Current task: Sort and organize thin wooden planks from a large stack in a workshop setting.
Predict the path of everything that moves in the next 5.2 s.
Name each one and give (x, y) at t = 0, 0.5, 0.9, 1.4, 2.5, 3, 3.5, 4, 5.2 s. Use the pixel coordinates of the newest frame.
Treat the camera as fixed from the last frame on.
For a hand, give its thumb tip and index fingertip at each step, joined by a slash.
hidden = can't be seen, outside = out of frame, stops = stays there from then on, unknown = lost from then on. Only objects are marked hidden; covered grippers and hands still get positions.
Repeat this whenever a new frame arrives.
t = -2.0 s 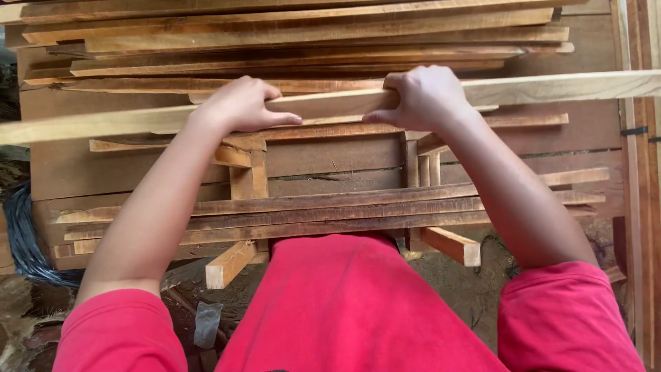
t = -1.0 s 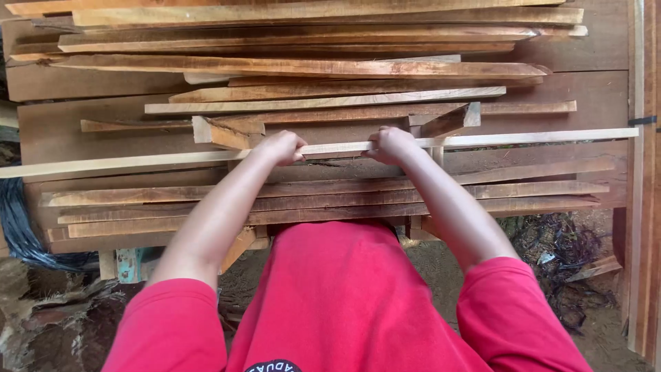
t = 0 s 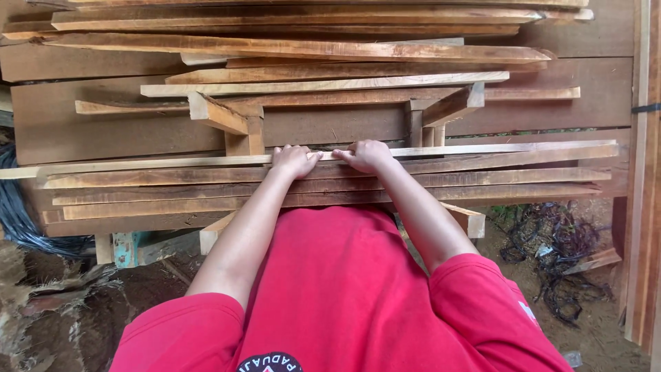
long pale wooden plank: (322, 156) (321, 163) (325, 178) (328, 179) (329, 189) stops
left hand: (318, 157)/(311, 158) (314, 173)/(304, 158) (315, 174)/(306, 157) (319, 163)/(306, 167) (325, 172)/(310, 156) (325, 171)/(309, 156) (326, 171)/(310, 156) (326, 171)/(311, 159) (330, 178)/(311, 156)
right hand: (336, 152)/(350, 159) (335, 170)/(345, 154) (337, 188)/(345, 169) (339, 190)/(344, 170) (342, 198)/(344, 183) (346, 201)/(343, 181) (348, 200)/(345, 182) (346, 198)/(344, 181) (342, 200)/(340, 181)

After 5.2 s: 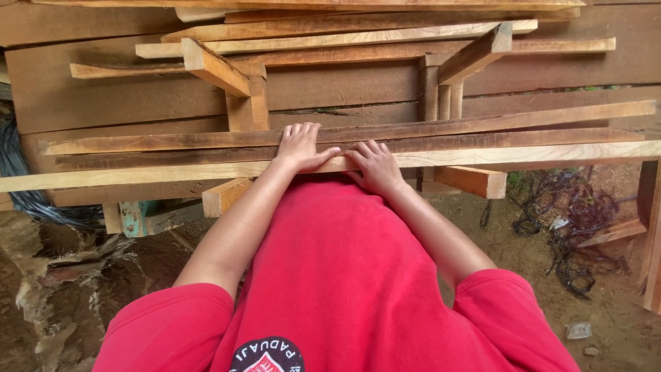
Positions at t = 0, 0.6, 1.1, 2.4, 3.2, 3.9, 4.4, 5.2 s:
orange-brown wooden plank: hidden hidden hidden hidden hidden hidden outside (329, 24)
left hand: (337, 149)/(317, 127) (338, 164)/(319, 125) (338, 164)/(318, 126) (342, 164)/(320, 127) (339, 164)/(317, 129) outside outside outside
right hand: (350, 172)/(347, 152) (351, 173)/(349, 154) (361, 173)/(360, 152) (336, 146)/(353, 130) (335, 139)/(350, 127) outside outside outside

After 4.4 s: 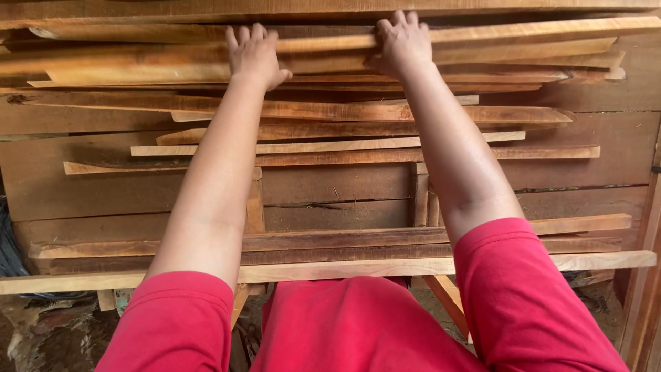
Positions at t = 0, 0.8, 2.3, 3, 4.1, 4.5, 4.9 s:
long pale pinkish plank: hidden hidden outside outside (328, 126) (329, 248) (327, 237)
orange-brown wooden plank: (341, 42) (321, 123) stops
left hand: (289, 73)/(271, 40) (284, 72)/(267, 51) outside (288, 8)/outside (274, 141)/(265, 123) (273, 269)/(265, 241) (282, 255)/(279, 240)
right hand: (362, 63)/(384, 28) (371, 75)/(389, 54) outside (358, 2)/outside (382, 142)/(387, 121) (397, 263)/(410, 245) (388, 237)/(401, 225)

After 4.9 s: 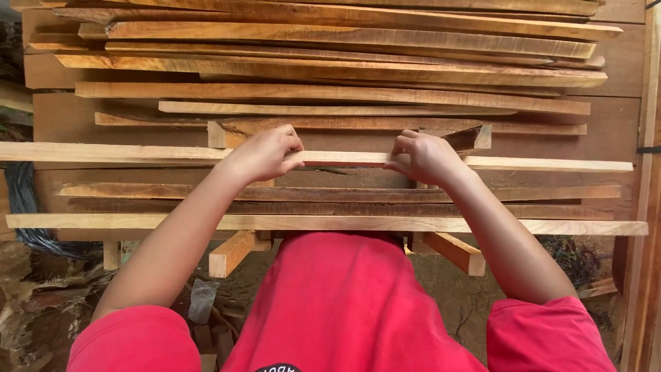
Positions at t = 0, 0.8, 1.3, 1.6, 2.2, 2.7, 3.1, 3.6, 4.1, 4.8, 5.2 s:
long pale pinkish plank: (336, 158) (330, 160) (327, 171) (323, 184) (323, 178) (322, 183) (324, 178) (324, 183) (324, 198) stops
left hand: (297, 165)/(295, 156) (305, 165)/(308, 158) (321, 173)/(310, 171) (326, 202)/(309, 179) (327, 205)/(306, 169) (326, 203)/(304, 177) (327, 201)/(303, 173) (312, 193)/(304, 177) (312, 209)/(308, 194) (332, 188)/(321, 187) (328, 184)/(323, 187)
right hand: (389, 164)/(400, 154) (370, 167)/(380, 154) (344, 171)/(359, 174) (340, 184)/(356, 186) (329, 183)/(344, 174) (332, 187)/(344, 181) (333, 187)/(346, 174) (335, 193)/(342, 176) (334, 208)/(340, 197) (338, 211)/(334, 194) (338, 211)/(336, 190)

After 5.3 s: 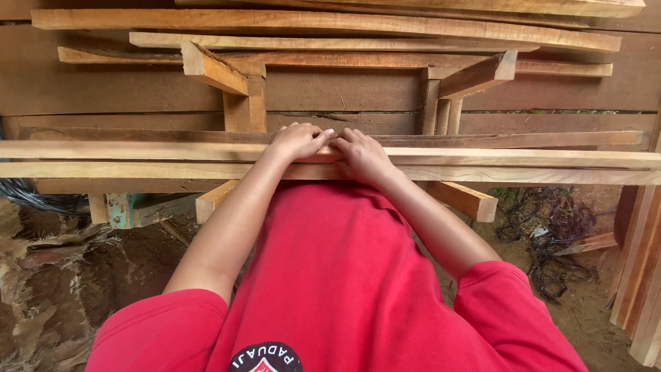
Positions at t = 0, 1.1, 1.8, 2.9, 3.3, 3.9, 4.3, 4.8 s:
left hand: (330, 133)/(323, 139) (332, 166)/(318, 132) (323, 160)/(319, 130) (324, 158)/(319, 131) (321, 162)/(320, 131) (323, 167)/(320, 130) (324, 167)/(319, 130) (318, 167)/(317, 130)

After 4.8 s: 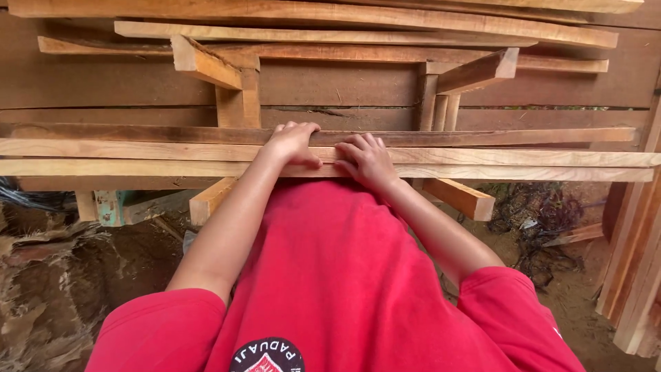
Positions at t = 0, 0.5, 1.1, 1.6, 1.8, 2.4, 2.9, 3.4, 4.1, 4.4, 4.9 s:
long yellowish rough-sawn plank: hidden hidden hidden outside outside outside (350, 63) (339, 100) (328, 110) (328, 111) (321, 125)
left hand: (317, 168)/(316, 131) (319, 167)/(319, 130) (337, 99)/(318, 103) outside outside outside (306, 80)/(291, 81) (306, 115)/(299, 103) (305, 121)/(303, 106) (313, 125)/(302, 105) (308, 120)/(300, 122)
right hand: (337, 163)/(338, 147) (336, 162)/(349, 128) (342, 76)/(351, 71) outside outside outside (425, 82)/(430, 72) (387, 113)/(389, 97) (371, 123)/(372, 109) (351, 102)/(363, 108) (348, 123)/(359, 125)

